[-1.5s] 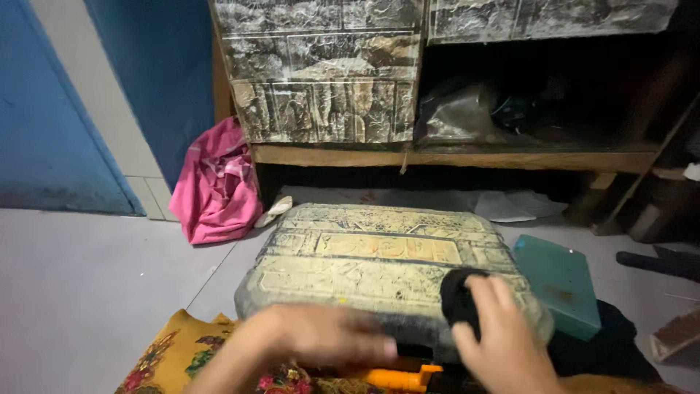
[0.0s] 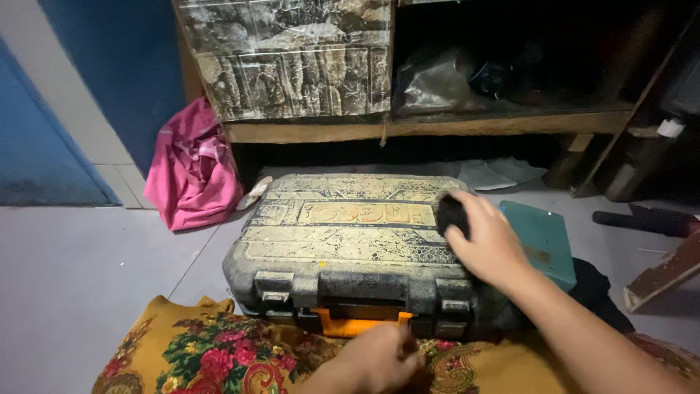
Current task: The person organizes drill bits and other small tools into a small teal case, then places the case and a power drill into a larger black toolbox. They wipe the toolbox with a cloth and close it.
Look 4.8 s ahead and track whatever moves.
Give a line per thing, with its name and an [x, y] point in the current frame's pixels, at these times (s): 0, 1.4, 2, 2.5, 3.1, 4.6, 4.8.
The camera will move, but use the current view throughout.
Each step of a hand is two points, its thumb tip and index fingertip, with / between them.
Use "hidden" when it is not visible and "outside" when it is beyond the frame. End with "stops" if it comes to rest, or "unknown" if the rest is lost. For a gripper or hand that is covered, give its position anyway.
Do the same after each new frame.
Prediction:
black wiping cloth: [453, 217] [376, 233] [376, 272] [270, 220] [353, 171] [487, 201] [500, 233]
left hand: [419, 361]/[406, 356] [233, 245]/[239, 254] [242, 244]/[266, 257] [279, 230]/[252, 208] [284, 235]/[268, 213] [397, 240]/[374, 207] [399, 241]/[377, 209]
right hand: [453, 230]/[456, 195] [375, 261]/[359, 237] [386, 302]/[356, 273] [282, 230]/[274, 225] [349, 178]/[347, 172] [482, 198]/[487, 212] [500, 235]/[508, 232]

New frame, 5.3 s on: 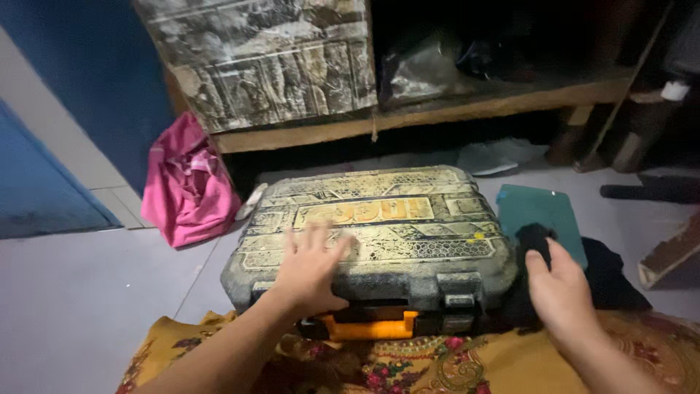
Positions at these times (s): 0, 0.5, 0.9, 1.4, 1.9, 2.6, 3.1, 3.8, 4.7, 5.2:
large dusty black toolbox with orange handle: [370, 246] [371, 241] [358, 236] [372, 233] [379, 232] [369, 221] [379, 219] [371, 203] stops
black wiping cloth: [534, 246] [401, 117] [446, 89] [319, 110] [354, 104] [307, 88] [201, 104] [374, 4] [496, 117] [511, 95]
left hand: [345, 308]/[350, 235] [322, 172]/[315, 138] [285, 147]/[261, 97] [288, 143]/[268, 105] [291, 139]/[272, 97] [228, 137]/[219, 105] [234, 123]/[241, 108] [326, 112]/[319, 51] [302, 99]/[304, 69] [302, 101]/[305, 67]
right hand: [529, 253]/[534, 240] [418, 166]/[404, 132] [455, 124]/[466, 93] [319, 137]/[333, 133] [363, 130]/[361, 112] [305, 120]/[320, 105] [207, 123]/[211, 109] outside [505, 101]/[493, 95] [531, 74]/[512, 71]

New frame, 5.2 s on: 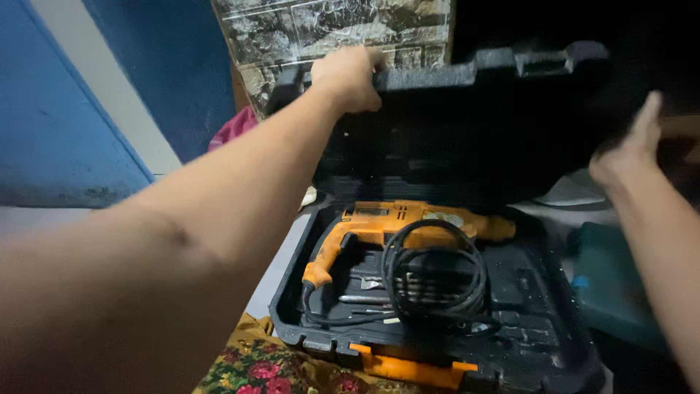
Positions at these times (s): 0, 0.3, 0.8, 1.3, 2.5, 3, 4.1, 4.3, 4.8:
large dusty black toolbox with orange handle: [432, 224] [426, 251] [426, 272] [422, 262] [419, 273] [423, 278] [421, 270] stops
black wiping cloth: [612, 120] [637, 173] [542, 341] hidden [422, 301] [526, 336] [610, 369] [606, 390] [503, 392]
left hand: [371, 108]/[379, 72] [386, 181]/[364, 124] [378, 202]/[369, 170] [374, 207]/[368, 168] [364, 266]/[362, 214] [371, 322]/[383, 271] [374, 331]/[384, 274] [373, 327]/[384, 270] [490, 337]/[495, 275]
right hand: [645, 98]/[619, 92] [607, 160]/[588, 170] [517, 296]/[549, 286] [415, 265]/[428, 259] [412, 313]/[428, 302] [523, 337]/[540, 331] [598, 313]/[672, 319] [590, 345]/[594, 347] [493, 367]/[495, 374]

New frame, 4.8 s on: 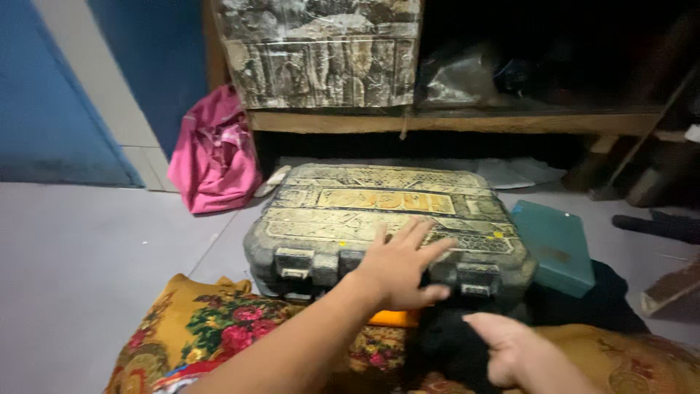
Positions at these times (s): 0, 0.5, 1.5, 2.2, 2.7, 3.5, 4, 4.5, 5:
black wiping cloth: [454, 345] [440, 347] [499, 327] [522, 335] [521, 330] [439, 257] [441, 247] stops
left hand: [442, 293]/[448, 241] [438, 300]/[456, 263] [438, 322]/[456, 263] [461, 341]/[455, 263] [452, 320]/[456, 264] [288, 276]/[294, 281] [290, 297]/[296, 295] [288, 279]/[295, 275] [301, 260]/[280, 279]
right hand: [446, 324]/[447, 330] [437, 318]/[431, 316] [518, 301]/[501, 283] [513, 288]/[519, 295] [517, 277]/[519, 280] [374, 296]/[376, 237] [382, 289]/[383, 235] stops

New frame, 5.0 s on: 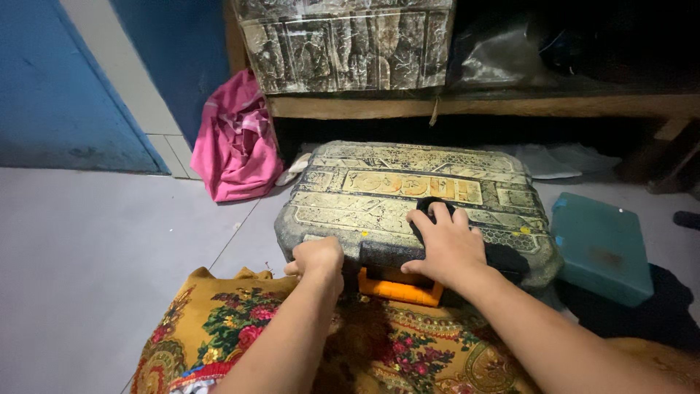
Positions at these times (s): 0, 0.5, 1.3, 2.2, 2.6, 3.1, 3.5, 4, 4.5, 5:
large dusty black toolbox with orange handle: [416, 223] [416, 223] [416, 223] [416, 223] [416, 223] [416, 223] [416, 223] [416, 223] [416, 223] [393, 219]
black wiping cloth: [470, 236] [471, 356] [498, 362] [522, 355] [493, 355] [482, 346] [476, 349] [483, 360] [494, 317] [477, 322]
left hand: [324, 244]/[303, 262] [318, 262]/[319, 275] [478, 308]/[480, 315] [470, 291]/[480, 299] [468, 298]/[466, 296] [468, 297]/[465, 289] [487, 245]/[492, 214] [487, 264]/[486, 227] [277, 207]/[271, 208] [268, 261]/[258, 262]
right hand: [406, 275]/[410, 219] [449, 303]/[463, 302] [487, 309]/[503, 285] [496, 308]/[506, 283] [491, 305]/[480, 319] [489, 303]/[477, 307] [496, 301]/[495, 307] [491, 322]/[486, 312] [491, 260]/[476, 269] [483, 267]/[468, 270]

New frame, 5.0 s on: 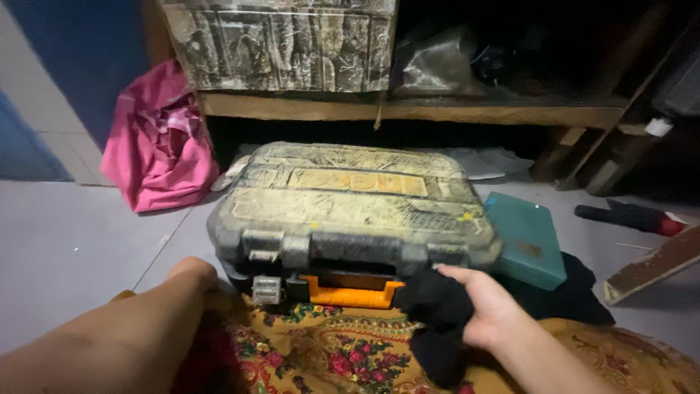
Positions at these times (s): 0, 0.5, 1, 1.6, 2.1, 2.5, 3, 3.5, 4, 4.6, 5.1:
large dusty black toolbox with orange handle: [352, 222] [368, 193] [373, 191] [386, 187] [394, 180] [392, 178] [367, 182] [374, 189] [368, 226] stops
black wiping cloth: [437, 320] [495, 171] [526, 148] [555, 204] [511, 323] [522, 324] [502, 273] [526, 292] [525, 341] [465, 342] [441, 338]
left hand: [217, 277]/[205, 279] [224, 284]/[211, 282] [216, 256]/[210, 257] [407, 118]/[419, 61] [403, 135]/[421, 60] [399, 141]/[420, 60] [355, 136]/[382, 65] [371, 155]/[393, 80] [368, 326]/[387, 256] [444, 267]/[432, 216] [439, 281]/[432, 224]
right hand: [440, 265]/[427, 269] [497, 117]/[479, 116] [505, 106]/[494, 104] [532, 171]/[529, 174] [505, 294]/[508, 291] [503, 295]/[510, 299] [454, 224]/[462, 225] [469, 251]/[475, 257] [469, 300]/[472, 302] [443, 298]/[458, 308] [437, 314]/[432, 318]

